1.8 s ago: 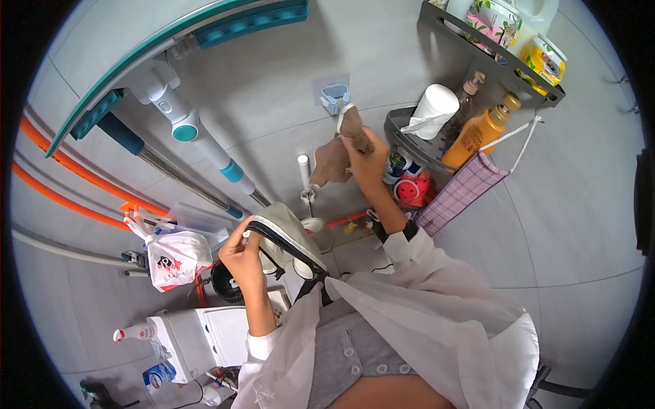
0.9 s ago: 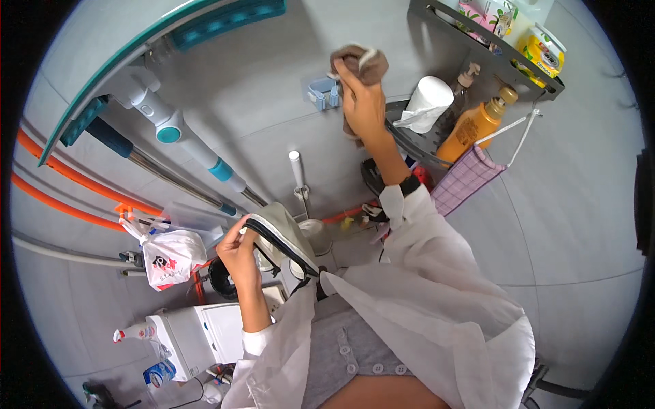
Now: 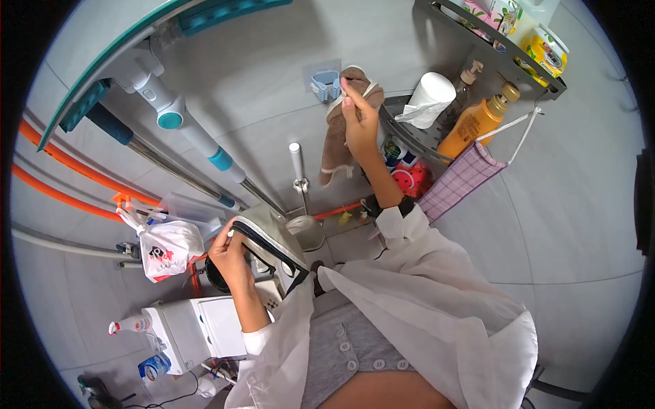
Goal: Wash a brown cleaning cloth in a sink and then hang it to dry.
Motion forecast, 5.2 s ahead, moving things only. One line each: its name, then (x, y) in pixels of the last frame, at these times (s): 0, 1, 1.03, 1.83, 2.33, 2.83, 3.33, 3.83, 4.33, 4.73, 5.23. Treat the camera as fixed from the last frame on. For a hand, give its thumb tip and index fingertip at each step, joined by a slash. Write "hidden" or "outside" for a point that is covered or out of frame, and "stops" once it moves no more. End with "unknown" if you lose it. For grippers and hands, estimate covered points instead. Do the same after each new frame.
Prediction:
brown cleaning cloth: (342, 118) (346, 109) (346, 111) (339, 117) (340, 118) (343, 148) (333, 107) (321, 111) (322, 111) (335, 134) (321, 118)
left hand: (239, 230)/(235, 217) (240, 238)/(236, 226) (239, 238)/(235, 226) (234, 240)/(230, 227) (240, 235)/(236, 222) (244, 232)/(241, 220) (249, 229)/(245, 218) (240, 237)/(236, 225) (245, 231)/(242, 218) (236, 242)/(231, 231) (234, 241)/(229, 230)
right hand: (347, 98)/(344, 82) (335, 99)/(344, 72) (335, 98)/(345, 73) (332, 96)/(346, 90) (335, 93)/(349, 94) (351, 114)/(355, 112) (318, 100)/(332, 86) (318, 99)/(329, 98) (314, 96)/(326, 93) (337, 100)/(341, 104) (317, 96)/(327, 102)

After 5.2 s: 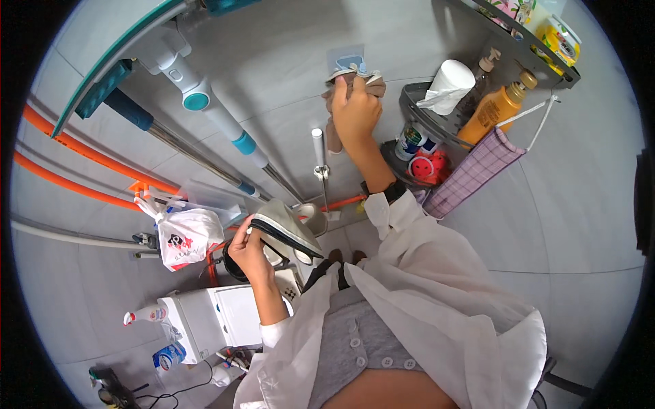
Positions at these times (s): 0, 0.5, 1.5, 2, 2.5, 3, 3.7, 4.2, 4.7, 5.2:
brown cleaning cloth: (345, 102) (337, 119) (362, 118) (360, 85) (356, 111) (372, 102) (336, 102) (314, 52) (339, 112) (362, 69)
left hand: (257, 226)/(251, 215) (258, 223)/(254, 212) (251, 220)/(245, 209) (262, 215)/(258, 204) (268, 213)/(264, 202) (257, 230)/(253, 219) (257, 222)/(252, 211) stops
right hand: (341, 81)/(350, 87) (339, 87)/(347, 99) (383, 91)/(379, 86) (365, 74)/(359, 65) (382, 93)/(364, 86) (320, 107)/(337, 92) (308, 123)/(315, 100) (274, 69)/(290, 78) (313, 136)/(316, 114) (362, 75)/(361, 77)

